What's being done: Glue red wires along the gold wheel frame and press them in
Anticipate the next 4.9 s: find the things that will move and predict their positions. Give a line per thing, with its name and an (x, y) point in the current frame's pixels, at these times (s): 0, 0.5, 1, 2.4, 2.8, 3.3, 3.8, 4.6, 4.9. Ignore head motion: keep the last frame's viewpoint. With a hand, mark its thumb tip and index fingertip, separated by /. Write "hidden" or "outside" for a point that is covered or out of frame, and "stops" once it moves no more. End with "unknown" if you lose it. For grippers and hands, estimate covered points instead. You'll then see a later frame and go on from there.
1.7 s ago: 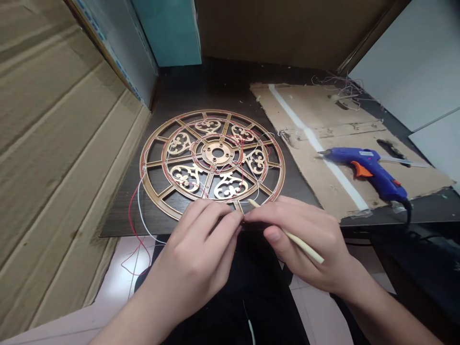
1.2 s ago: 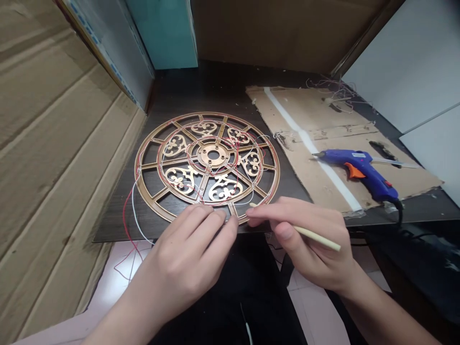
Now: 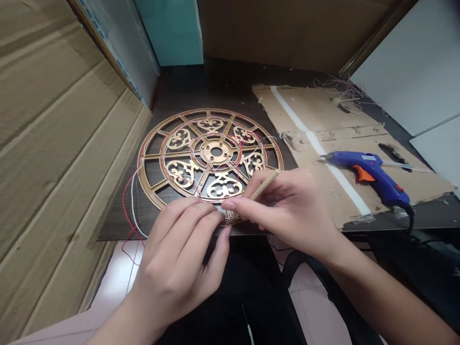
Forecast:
thin wooden stick: (259, 191) (249, 195) (245, 192) (244, 192) (244, 191) (245, 190) (244, 186) (318, 182) (290, 217)
left hand: (218, 228)/(224, 217) (218, 229)/(225, 222) (205, 228)/(209, 226) (205, 227)/(204, 223) (205, 228)/(211, 227) (206, 228)/(211, 228) (205, 229)/(213, 229) (205, 229)/(214, 226) (215, 229)/(233, 221)
right hand: (222, 209)/(242, 215) (214, 211)/(236, 222) (213, 214)/(232, 217) (222, 201)/(229, 214) (223, 201)/(230, 212) (224, 203)/(231, 213) (225, 192)/(231, 211) (282, 183)/(266, 191) (269, 218)/(252, 216)

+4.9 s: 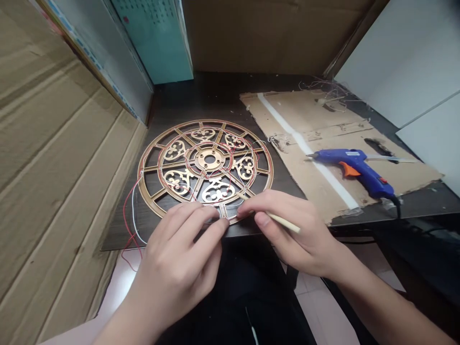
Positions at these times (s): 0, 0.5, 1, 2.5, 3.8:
thin wooden stick: (273, 217) (269, 219) (269, 220) (266, 223) (270, 231)
right hand: (254, 219)/(240, 219) (250, 224)/(237, 223) (249, 223)/(237, 222) (246, 227)/(232, 224) (252, 231)/(237, 234)

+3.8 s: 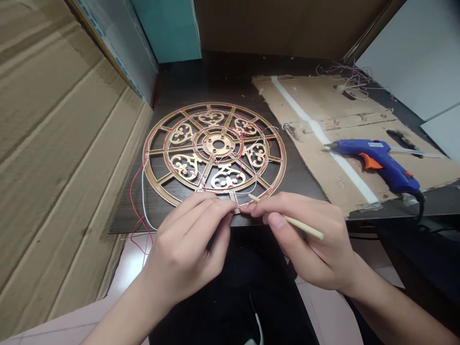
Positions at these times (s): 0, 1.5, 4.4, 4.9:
thin wooden stick: (290, 219) (304, 195) hidden (378, 192)
left hand: (224, 218)/(239, 209) (220, 217)/(236, 208) (227, 207)/(231, 197) (243, 213)/(254, 214)
right hand: (269, 218)/(252, 221) (289, 195)/(267, 197) unknown

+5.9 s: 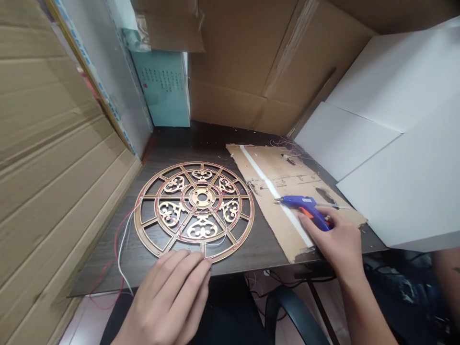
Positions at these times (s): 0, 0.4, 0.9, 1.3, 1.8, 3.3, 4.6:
blue hot glue gun: (308, 207) (303, 220) (275, 233) (274, 235) (276, 239) (304, 207) (296, 212)
right hand: (300, 215)/(311, 213) (299, 230)/(309, 220) (276, 244)/(283, 234) (277, 246)/(283, 236) (279, 247)/(286, 238) (295, 217)/(308, 211) (241, 255)/(237, 257)

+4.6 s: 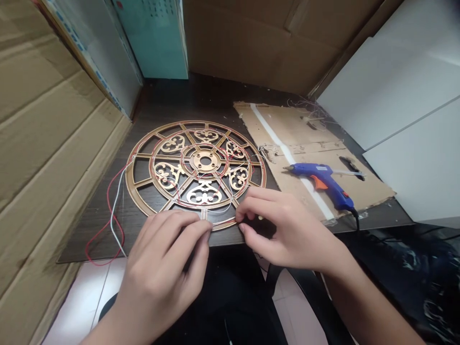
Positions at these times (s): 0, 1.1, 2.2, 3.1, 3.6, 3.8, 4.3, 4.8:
thin wooden stick: hidden (257, 220) (268, 222) (270, 237) (265, 234) (268, 232) (264, 228) (263, 228)
left hand: (199, 234)/(211, 229) (198, 237)/(218, 227) stops
right hand: (249, 225)/(244, 227) (246, 231)/(238, 230) (249, 221)/(239, 225) (251, 227)/(233, 228) stops

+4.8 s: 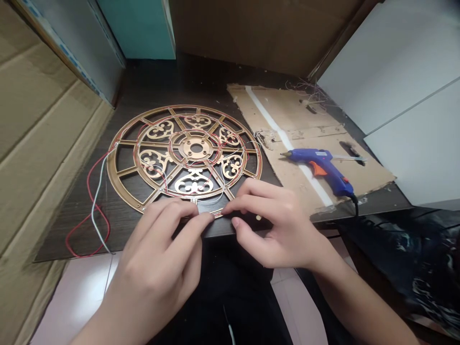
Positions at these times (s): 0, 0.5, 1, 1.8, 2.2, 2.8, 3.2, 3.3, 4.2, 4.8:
thin wooden stick: (257, 218) (266, 219) (247, 206) (254, 206) (249, 201) (257, 200) (264, 197) stops
left hand: (189, 231)/(212, 216) (192, 228)/(208, 217) (191, 229)/(208, 219) (190, 228)/(210, 217) (190, 227)/(211, 217) (190, 226)/(211, 215) (190, 227)/(210, 216) (190, 227)/(210, 215) (189, 228)/(202, 220) (189, 231)/(204, 222)
right hand: (240, 220)/(224, 218) (243, 214)/(228, 216) (272, 193)/(246, 221) (235, 204)/(240, 215) (228, 205)/(227, 214) (238, 198)/(235, 212) (248, 192)/(243, 210) (248, 191)/(243, 210) (245, 195)/(242, 214) (244, 195)/(243, 215)

